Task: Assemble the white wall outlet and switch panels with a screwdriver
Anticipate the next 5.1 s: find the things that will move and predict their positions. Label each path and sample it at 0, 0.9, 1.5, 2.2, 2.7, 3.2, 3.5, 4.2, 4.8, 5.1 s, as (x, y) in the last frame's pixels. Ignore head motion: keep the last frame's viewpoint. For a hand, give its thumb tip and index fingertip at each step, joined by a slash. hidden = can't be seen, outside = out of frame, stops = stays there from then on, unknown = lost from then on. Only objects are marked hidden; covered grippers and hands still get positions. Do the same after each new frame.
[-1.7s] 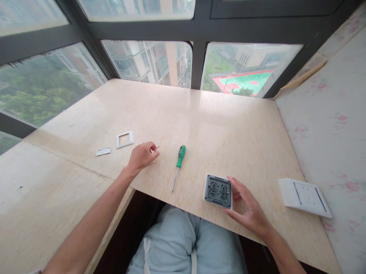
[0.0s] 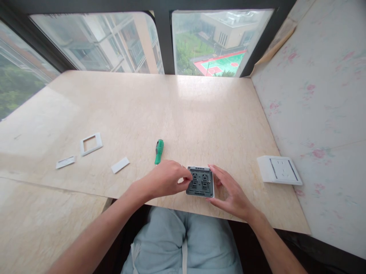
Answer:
gray switch mechanism in white box: (200, 182) (200, 182) (200, 182) (200, 183) (198, 182) (192, 183) (191, 184) (193, 184) (190, 184) (190, 184)
left hand: (185, 179)/(185, 185) (189, 181)/(189, 184) (191, 201)/(195, 166) (194, 198)/(194, 167) (194, 198)/(193, 167) (195, 198)/(193, 167) stops
right hand: (209, 195)/(210, 167) (208, 196)/(210, 168) (208, 196)/(210, 167) (208, 197)/(209, 169) (203, 184)/(197, 182) (191, 181)/(192, 185) (191, 182)/(193, 185) (194, 182)/(194, 186) (194, 179)/(190, 178) (193, 179)/(191, 181)

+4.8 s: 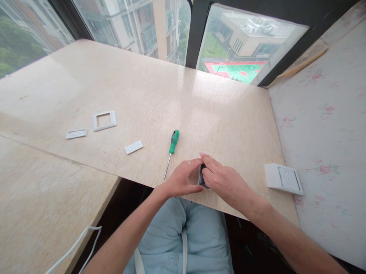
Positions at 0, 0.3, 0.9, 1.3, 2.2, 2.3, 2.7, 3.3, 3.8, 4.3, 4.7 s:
right hand: (208, 172)/(202, 171) (208, 172)/(204, 173) (208, 174)/(204, 177) (204, 176)/(206, 180) (210, 173)/(204, 171) (210, 173)/(206, 172) (207, 172)/(206, 174) (209, 174)/(206, 178) (209, 174)/(203, 175) (211, 173)/(208, 178) (207, 172)/(208, 180)

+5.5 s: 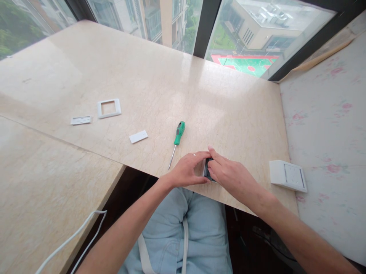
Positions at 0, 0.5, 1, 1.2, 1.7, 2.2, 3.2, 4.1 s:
gray switch mechanism in white box: (209, 170) (210, 170) (209, 169) (209, 170) (209, 170) (215, 170) stops
right hand: (214, 167)/(212, 173) (211, 168)/(210, 172) (217, 168)/(212, 172) (217, 167)/(212, 171) (214, 167)/(212, 173) (214, 161)/(213, 163) (217, 184)/(227, 156) (219, 185)/(228, 160)

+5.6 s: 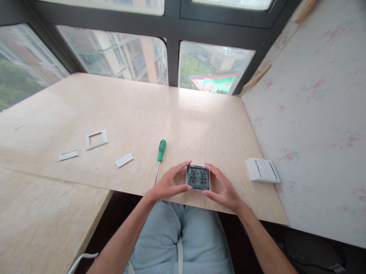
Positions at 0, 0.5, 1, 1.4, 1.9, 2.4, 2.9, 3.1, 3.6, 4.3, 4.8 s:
green-handled screwdriver: (161, 156) (161, 156) (161, 156) (159, 154) (173, 152) (184, 156) (183, 155) (183, 155) (186, 156) (190, 158) (200, 166)
left hand: (193, 189)/(192, 162) (192, 189)/(192, 162) (161, 152)/(157, 148) (168, 150)/(161, 151) (175, 152)/(171, 144) (185, 159)/(184, 150) (185, 159)/(184, 149) (185, 159)/(184, 149) (186, 161)/(187, 150) (189, 163)/(192, 152) (194, 171)/(204, 158)

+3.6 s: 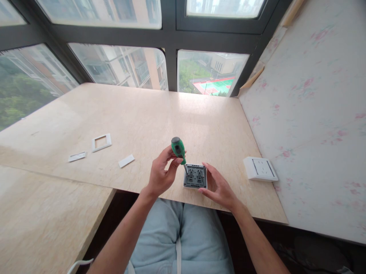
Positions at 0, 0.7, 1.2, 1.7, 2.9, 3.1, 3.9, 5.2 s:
green-handled screwdriver: (181, 154) (184, 155) (192, 162) (190, 165) (195, 162) stops
left hand: (181, 159)/(182, 148) (183, 161)/(186, 150) (188, 168)/(196, 155) (189, 172)/(191, 152) (193, 191)/(191, 162) stops
right hand: (199, 189)/(204, 163) (200, 189)/(198, 170) (205, 184)/(206, 163) (196, 173)/(171, 161) (198, 165)/(196, 159) (199, 166)/(196, 160) stops

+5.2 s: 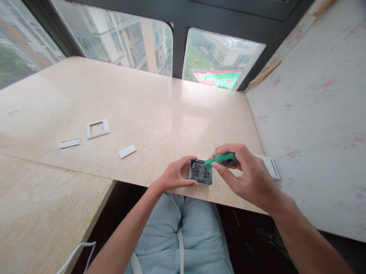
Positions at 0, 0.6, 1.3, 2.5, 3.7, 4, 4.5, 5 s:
green-handled screwdriver: (214, 162) (215, 165) (215, 163) (216, 162) (206, 158) (210, 156) (206, 160) (210, 155)
right hand: (217, 165)/(217, 157) (217, 167)/(217, 159) (217, 165)/(219, 158) (217, 165)/(219, 156) (214, 162)/(203, 155) (200, 160)/(217, 158) (208, 165)/(199, 158) (205, 157)/(205, 145)

